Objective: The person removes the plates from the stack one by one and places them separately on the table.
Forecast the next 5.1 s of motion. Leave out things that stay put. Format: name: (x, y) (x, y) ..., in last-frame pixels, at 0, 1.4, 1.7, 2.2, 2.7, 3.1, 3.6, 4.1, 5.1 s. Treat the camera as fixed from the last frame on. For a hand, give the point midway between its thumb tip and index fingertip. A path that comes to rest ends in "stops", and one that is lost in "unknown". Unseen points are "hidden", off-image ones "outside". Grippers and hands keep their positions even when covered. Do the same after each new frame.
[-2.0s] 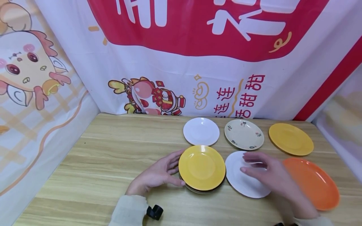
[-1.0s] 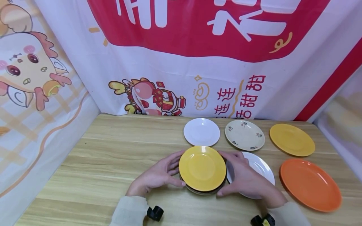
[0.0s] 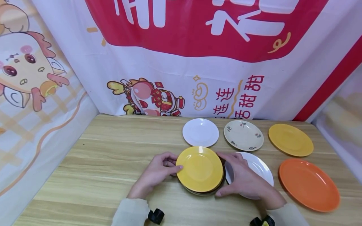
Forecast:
small yellow plate: (200, 169) (191, 161) (178, 151) (160, 135) (158, 132) stops
left hand: (178, 163) (169, 153) (157, 147) (140, 139) (139, 136) (140, 135) (141, 135) (141, 134) (142, 130)

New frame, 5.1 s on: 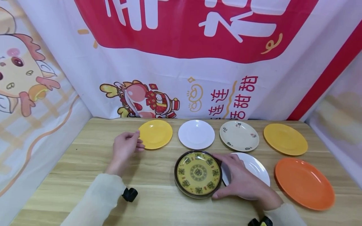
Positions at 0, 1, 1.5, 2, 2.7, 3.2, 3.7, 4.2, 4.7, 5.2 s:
yellow patterned plate with dark rim: (198, 173) (197, 172) (190, 170) (182, 167) (159, 172) (144, 174) (141, 174) stops
left hand: (137, 133) (175, 168) (170, 162) (162, 160) (141, 164) (126, 168) (123, 169) (119, 155) (160, 159) (177, 166)

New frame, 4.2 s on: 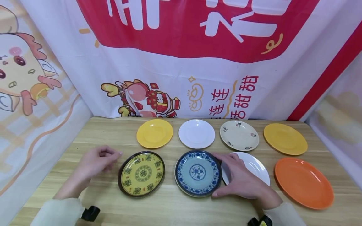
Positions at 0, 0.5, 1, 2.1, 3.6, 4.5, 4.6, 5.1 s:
blue floral patterned plate: (198, 173) (198, 173) (198, 173) (196, 172) (186, 163) (155, 152) (150, 151) (120, 148)
left hand: (120, 154) (161, 158) (177, 165) (176, 164) (164, 155) (133, 151) (128, 151) (100, 152)

